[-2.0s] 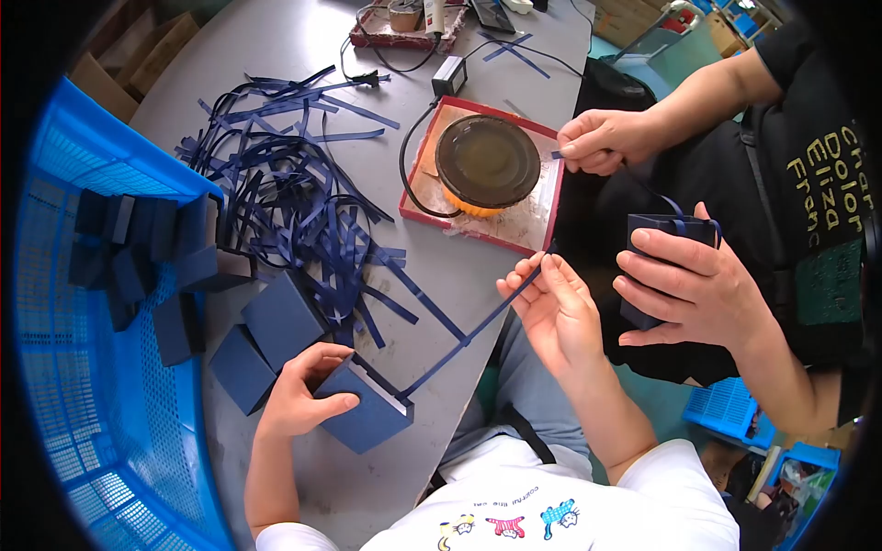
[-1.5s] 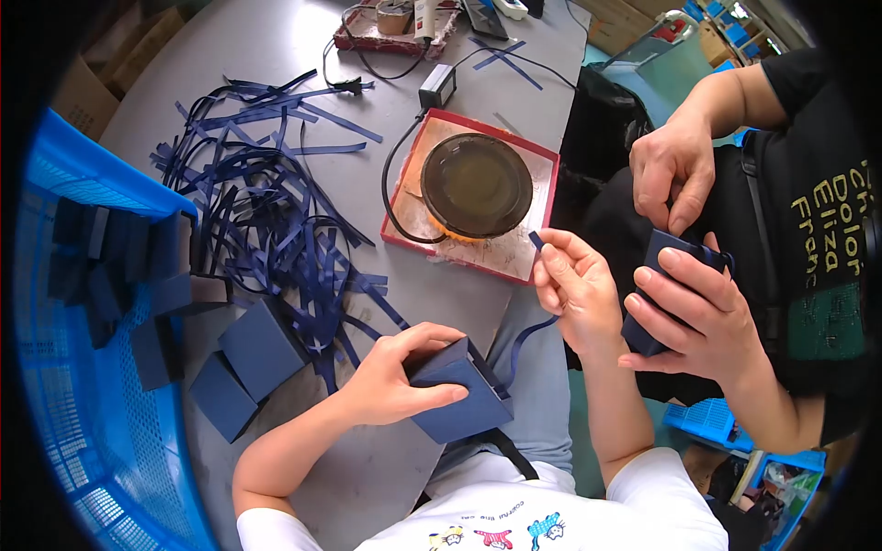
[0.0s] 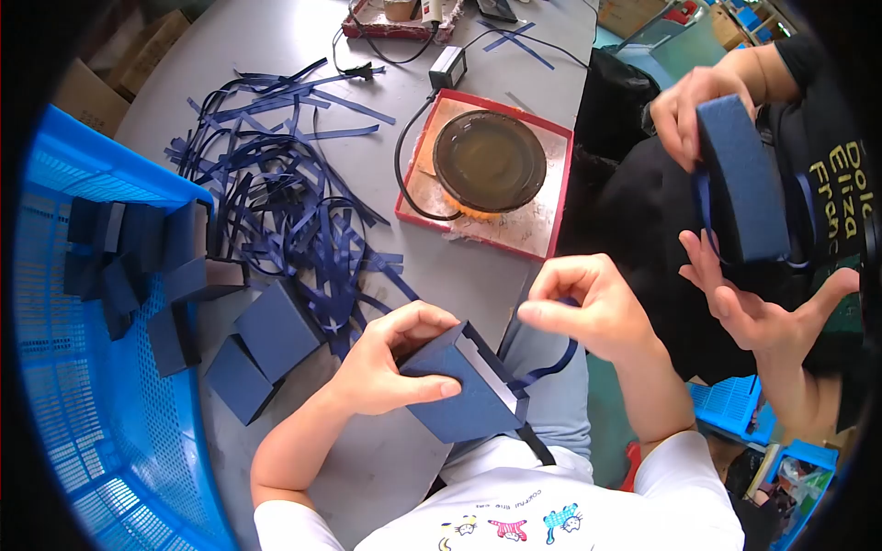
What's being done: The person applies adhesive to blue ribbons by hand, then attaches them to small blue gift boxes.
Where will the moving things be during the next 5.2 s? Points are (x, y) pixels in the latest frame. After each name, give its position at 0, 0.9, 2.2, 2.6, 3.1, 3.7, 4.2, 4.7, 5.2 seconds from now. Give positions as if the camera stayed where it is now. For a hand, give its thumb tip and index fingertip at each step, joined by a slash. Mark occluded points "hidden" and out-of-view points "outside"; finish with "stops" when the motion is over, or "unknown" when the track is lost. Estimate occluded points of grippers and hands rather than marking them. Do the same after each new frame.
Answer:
small navy gift box: (464, 386) (475, 436) (431, 492) (428, 481) (451, 465) (470, 372) (472, 368) (464, 367) (433, 420)
navy ribbon strip: (565, 357) (528, 385) (425, 496) (415, 505) (441, 498) (457, 398) (459, 398) (453, 398) (418, 461)
navy ribbon strip: (401, 284) (401, 284) (403, 309) (405, 377) (478, 412) (550, 309) (554, 254) (554, 203) (540, 406)
left hand: (461, 392)/(462, 327) (478, 449)/(474, 382) (442, 480)/(463, 459) (419, 494)/(450, 431) (450, 480)/(466, 390) (456, 393)/(454, 346) (452, 389)/(453, 346) (446, 388)/(443, 331) (416, 424)/(427, 354)
right hand: (529, 311)/(538, 317) (508, 397)/(521, 382) (464, 339)/(455, 337) (471, 382)/(469, 396) (486, 365)/(474, 402) (580, 208)/(578, 229) (553, 179)/(558, 196) (561, 200)/(570, 217) (513, 414)/(527, 410)

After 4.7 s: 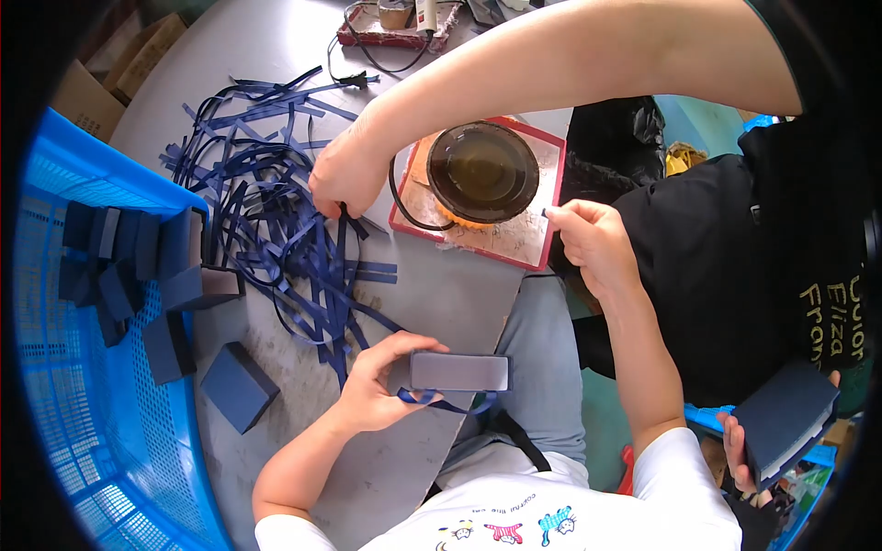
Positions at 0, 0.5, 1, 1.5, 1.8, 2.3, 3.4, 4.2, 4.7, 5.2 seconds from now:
small navy gift box: (459, 376) (428, 429) (418, 442) (423, 430) (425, 413) (420, 392) (417, 393) (477, 369) (474, 367) (463, 395)
navy ribbon strip: (448, 406) (415, 469) (410, 484) (409, 470) (410, 453) (403, 418) (400, 418) (460, 399) (457, 396) (440, 432)
navy ribbon strip: (547, 214) (537, 393) (510, 422) (500, 383) (491, 379) (549, 305) (547, 317) (545, 299) (544, 300) (532, 361)
left hand: (441, 396)/(438, 341) (412, 432)/(422, 364) (414, 450)/(420, 379) (419, 433)/(415, 363) (413, 417)/(413, 351) (413, 389)/(417, 336) (407, 388)/(418, 338) (481, 370)/(489, 317) (477, 368)/(486, 315) (458, 396)/(466, 334)
right hand: (554, 210)/(563, 227) (508, 422)/(521, 418) (486, 448)/(502, 438) (509, 407)/(505, 371) (525, 379)/(512, 391) (606, 273)/(587, 276) (624, 255)/(595, 252) (547, 194)/(547, 214) (543, 202)/(545, 217) (540, 331)/(553, 341)

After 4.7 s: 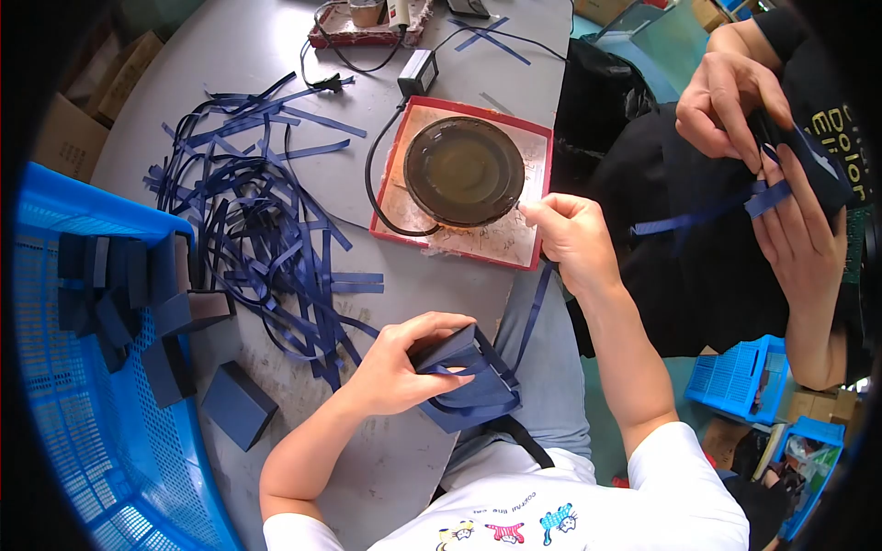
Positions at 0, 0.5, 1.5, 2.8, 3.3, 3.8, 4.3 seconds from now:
small navy gift box: (466, 379) (453, 411) (458, 430) hidden hidden hidden hidden
small navy gift box: (240, 405) (240, 405) (240, 405) (240, 405) (239, 398) (259, 434) (294, 464)
navy ribbon strip: (449, 409) (432, 449) (443, 470) hidden hidden hidden hidden
navy ribbon strip: (536, 303) (522, 379) (510, 385) hidden hidden hidden hidden
navy ribbon strip: (358, 325) (358, 325) (358, 325) (358, 325) (358, 325) (346, 338) (374, 398)
left hand: (469, 379)/(475, 324) (448, 412)/(452, 348) (460, 443)/(461, 381) outside (271, 433)/(209, 385) (283, 460)/(226, 433) (305, 492)/(254, 484)
right hand: (529, 201)/(532, 217) (527, 347)/(542, 356) (495, 397)/(506, 383) (424, 403)/(429, 408) (426, 413)/(432, 413) (337, 361)/(331, 358) (419, 454)/(384, 455)

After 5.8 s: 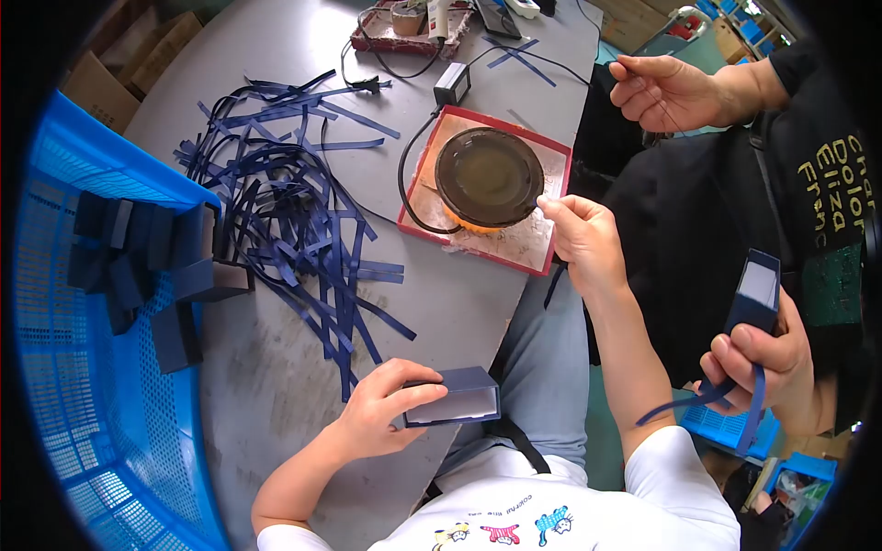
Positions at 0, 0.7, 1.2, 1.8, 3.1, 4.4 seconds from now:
small navy gift box: (451, 398) (434, 396) (427, 445) (421, 486) (415, 448) (476, 374)
navy ribbon strip: (554, 282) (558, 324) (530, 415) (522, 452) (491, 381) (548, 304)
left hand: (430, 417)/(448, 388) (419, 416)/(409, 353) (418, 456)/(411, 381) (421, 495)/(423, 427) (408, 451)/(397, 390) (479, 387)/(486, 331)
right hand: (549, 198)/(552, 214) (553, 257)/(560, 273) (563, 363)/(552, 397) (492, 479)/(508, 469) (493, 403)/(480, 413) (552, 205)/(548, 220)

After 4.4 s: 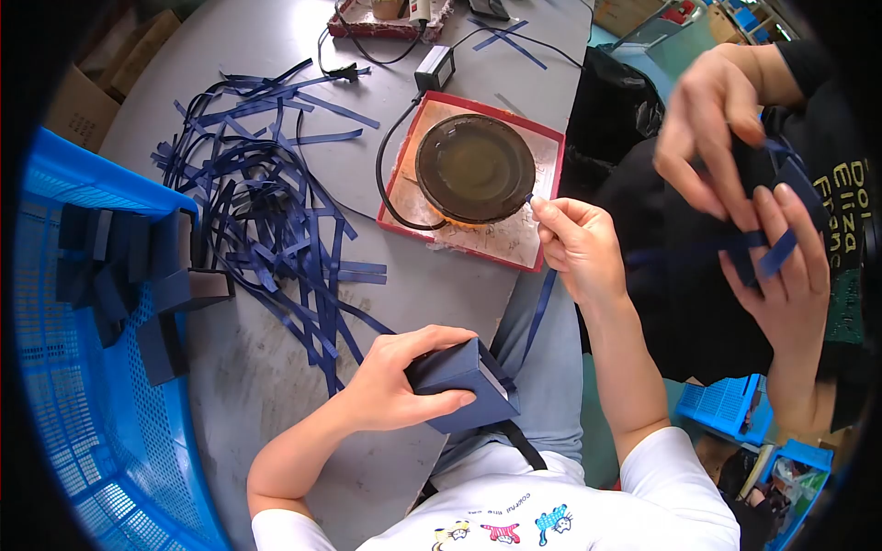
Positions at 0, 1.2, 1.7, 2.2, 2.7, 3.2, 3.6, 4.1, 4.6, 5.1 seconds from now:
small navy gift box: (464, 386) (443, 490) (443, 508) (428, 445) (418, 505) (408, 511) (407, 505) (418, 500) (439, 441) (452, 413)
navy ribbon strip: (540, 306) (518, 469) (505, 474) (447, 356) (380, 437) (402, 519) (403, 526) (411, 523) (429, 470) (435, 439)
navy ribbon strip: (365, 318) (365, 318) (365, 318) (365, 318) (365, 318) (365, 318) (370, 341) (449, 428) (480, 381) (536, 292)
left hand: (468, 399)/(474, 339) (444, 501)/(442, 440) (448, 522)/(443, 467) (421, 461)/(399, 416) (391, 527)/(398, 445) (404, 514)/(439, 472) (398, 507)/(421, 459) (419, 505)/(434, 443) (437, 450)/(447, 379) (429, 418)/(438, 375)
right hand: (544, 199)/(540, 216) (495, 469)/(507, 464) (488, 495)/(502, 478) (495, 440)/(506, 405) (468, 501)/(479, 489) (410, 340)/(383, 341) (408, 373)/(406, 371) (451, 417)/(443, 432) (487, 343)/(474, 355) (539, 208)/(540, 232)

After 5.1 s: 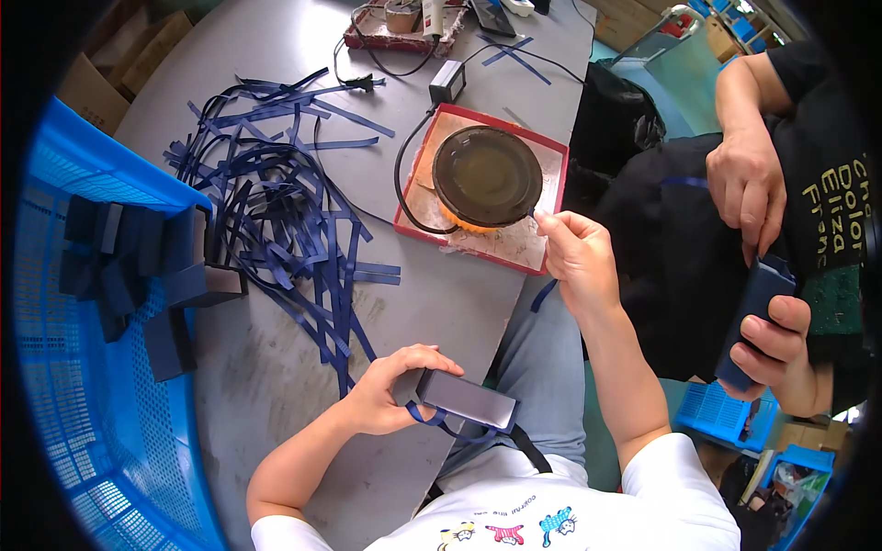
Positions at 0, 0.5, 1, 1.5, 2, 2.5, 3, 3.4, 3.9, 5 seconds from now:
small navy gift box: (466, 405) (466, 403) (439, 408) (429, 462) (430, 469) (425, 438) (379, 418) (413, 411) (466, 386) (457, 433)
navy ribbon strip: (449, 431) (448, 430) (423, 436) (425, 496) (425, 500) (416, 474) (366, 438) (400, 434) (456, 413) (445, 459)
navy ribbon strip: (544, 291) (536, 284) (552, 357) (528, 440) (516, 443) (489, 389) (502, 338) (520, 348) (535, 316) (525, 370)
left hand: (442, 411)/(453, 368) (441, 411)/(453, 368) (420, 409)/(429, 343) (418, 470)/(431, 402) (427, 482)/(431, 413) (417, 446)/(403, 379) (365, 417)/(360, 365) (403, 414)/(405, 358) (467, 393)/(476, 338) (454, 436)/(467, 377)
right hand: (548, 212)/(548, 234) (535, 205)/(542, 224) (554, 297)/(564, 313) (502, 470)/(520, 461) (496, 461)/(516, 454) (522, 399)/(513, 413) (564, 300)/(541, 306) (559, 252)/(541, 261) (542, 210)/(541, 230) (556, 275)/(549, 304)

